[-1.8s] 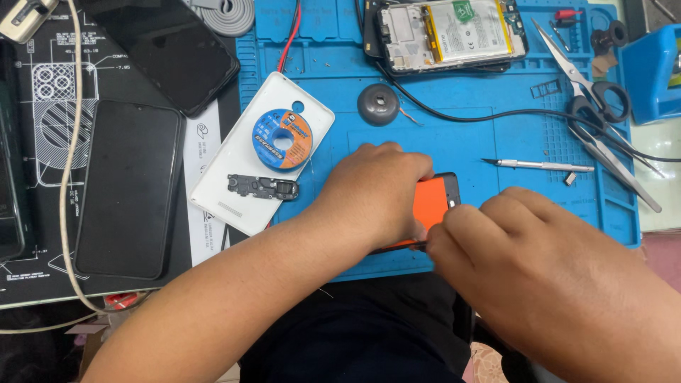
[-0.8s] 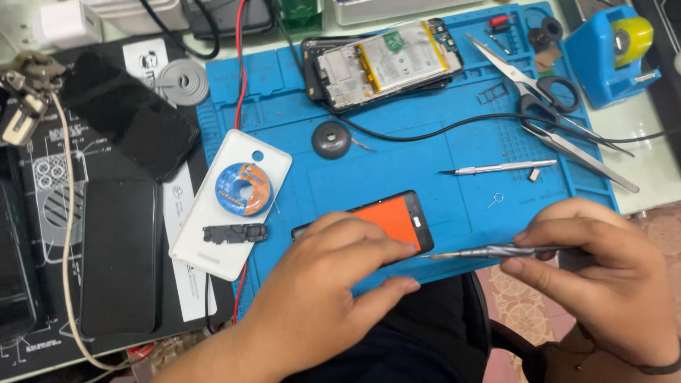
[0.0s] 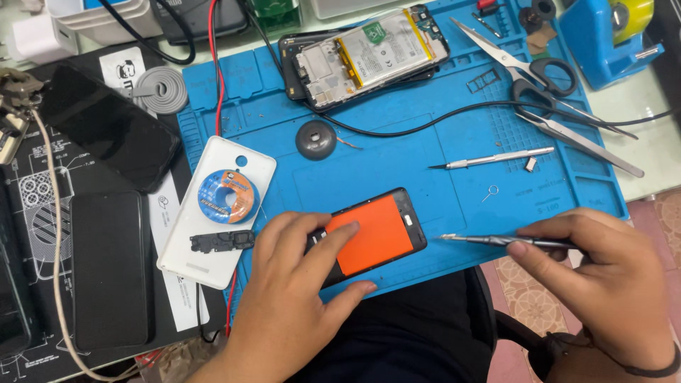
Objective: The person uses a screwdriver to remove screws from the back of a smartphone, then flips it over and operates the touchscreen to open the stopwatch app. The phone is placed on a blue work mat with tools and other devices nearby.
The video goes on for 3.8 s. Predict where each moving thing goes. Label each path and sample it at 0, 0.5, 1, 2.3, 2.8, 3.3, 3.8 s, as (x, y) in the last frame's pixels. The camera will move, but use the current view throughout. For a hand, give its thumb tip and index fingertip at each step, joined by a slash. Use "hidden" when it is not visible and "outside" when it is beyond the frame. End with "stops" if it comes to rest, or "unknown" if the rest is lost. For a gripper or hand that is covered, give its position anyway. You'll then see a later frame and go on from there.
black smartphone with orange battery: (362, 237) (363, 237) (355, 238) (355, 238) (354, 241) (308, 243) (320, 243)
metal precision screwdriver with black cap: (505, 240) (519, 224) (437, 151) (363, 171) (378, 171) stops
left hand: (367, 291)/(349, 226) (360, 287)/(346, 209) outside/(383, 359) (374, 366)/(389, 358) (379, 365)/(395, 345) (314, 286)/(338, 239) (381, 343)/(328, 235)
right hand: (513, 249)/(525, 230) (531, 234)/(542, 218) (473, 157)/(463, 136) (390, 177)/(383, 160) (381, 278)/(354, 203) (385, 295)/(362, 205) (434, 312)/(387, 228)

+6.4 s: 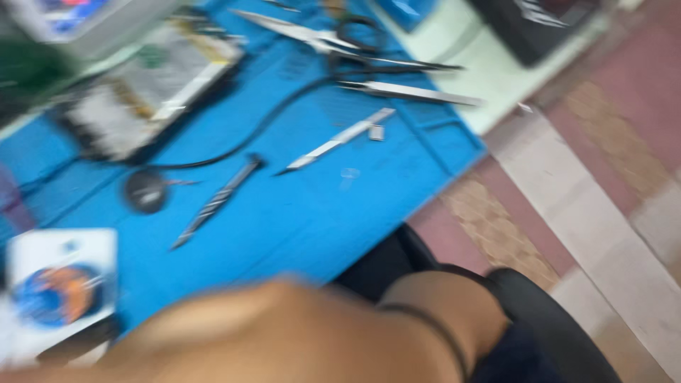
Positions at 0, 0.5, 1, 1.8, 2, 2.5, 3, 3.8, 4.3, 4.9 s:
black smartphone with orange battery: hidden outside (161, 244) (168, 240) (85, 376) (88, 370) (134, 321) (142, 319) (127, 333) (187, 235)
left hand: outside/(75, 296) outside/(78, 278) (204, 282)/(145, 241) (223, 309)/(156, 249) (124, 378)/(109, 262) outside/(73, 251) (170, 353)/(127, 234) (196, 351)/(161, 238) (176, 372)/(158, 246) (224, 331)/(148, 231)

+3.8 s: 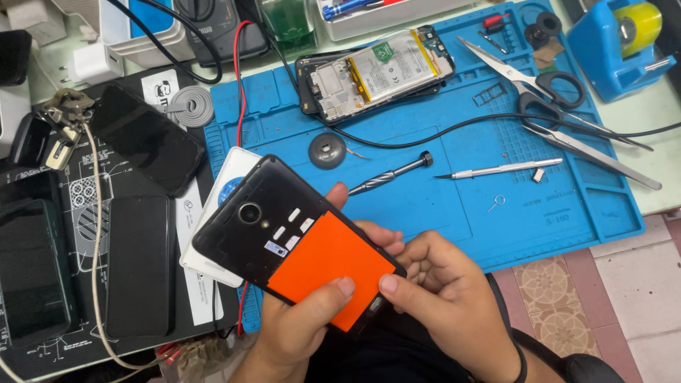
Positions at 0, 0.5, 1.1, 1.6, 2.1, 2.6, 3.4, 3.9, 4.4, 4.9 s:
black smartphone with orange battery: (298, 245) (287, 250) (350, 197) (369, 188) (375, 195) stops
left hand: (344, 286)/(336, 191) (330, 294)/(334, 196) (375, 280)/(323, 182) (382, 277)/(341, 185) (380, 273)/(330, 185) (381, 276)/(325, 188) stops
right hand: (389, 282)/(395, 273) (376, 280)/(385, 283) (400, 273)/(395, 225) (423, 243)/(403, 205) (419, 204)/(395, 194) (403, 228)/(397, 211) (412, 218)/(398, 200) (414, 204)/(400, 188) (403, 192)/(402, 197) (416, 209)/(400, 191)

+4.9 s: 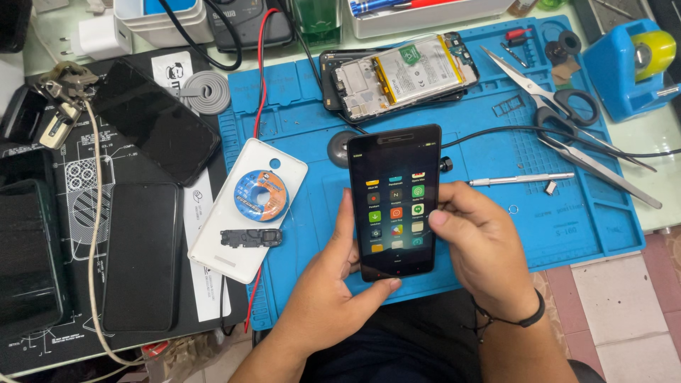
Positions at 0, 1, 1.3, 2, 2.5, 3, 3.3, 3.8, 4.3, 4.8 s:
right hand: (434, 215)/(417, 197) (436, 220)/(418, 205) (438, 219)/(420, 206) (423, 231)/(418, 204) (427, 236)/(417, 200) stops

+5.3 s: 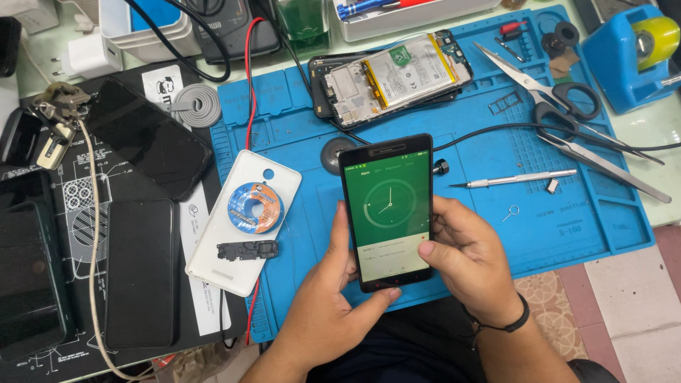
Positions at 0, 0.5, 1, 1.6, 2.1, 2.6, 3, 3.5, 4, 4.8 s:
right hand: (421, 246)/(409, 202) (425, 235)/(411, 201) (430, 172)/(430, 179) (434, 186)/(425, 177) (421, 214)/(419, 174) (404, 242)/(409, 175) (406, 251)/(416, 175) (415, 210)/(417, 180) (406, 190)/(413, 183) (398, 187)/(410, 181)

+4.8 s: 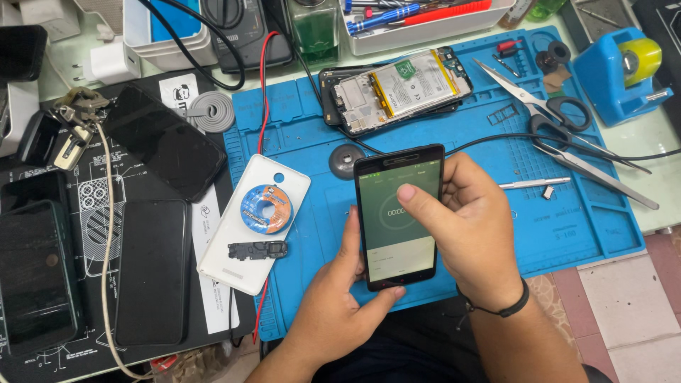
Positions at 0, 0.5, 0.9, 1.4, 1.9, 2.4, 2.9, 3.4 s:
black smartphone with orange battery: (399, 217) (398, 217) (398, 216) (397, 217) (397, 217) (396, 216) (386, 210) (390, 211)
left hand: (400, 294)/(351, 207) (401, 293)/(351, 204) (400, 294)/(350, 204) (400, 294)/(350, 205) (401, 294)/(349, 205) (401, 294)/(349, 204) (397, 292)/(336, 202) (397, 292)/(340, 201)
right hand: (406, 189)/(417, 183) (402, 188)/(414, 182) (401, 189)/(413, 182) (399, 188)/(411, 180) (399, 188)/(411, 181) (398, 189)/(410, 181) (420, 222)/(405, 167) (411, 272)/(417, 168)

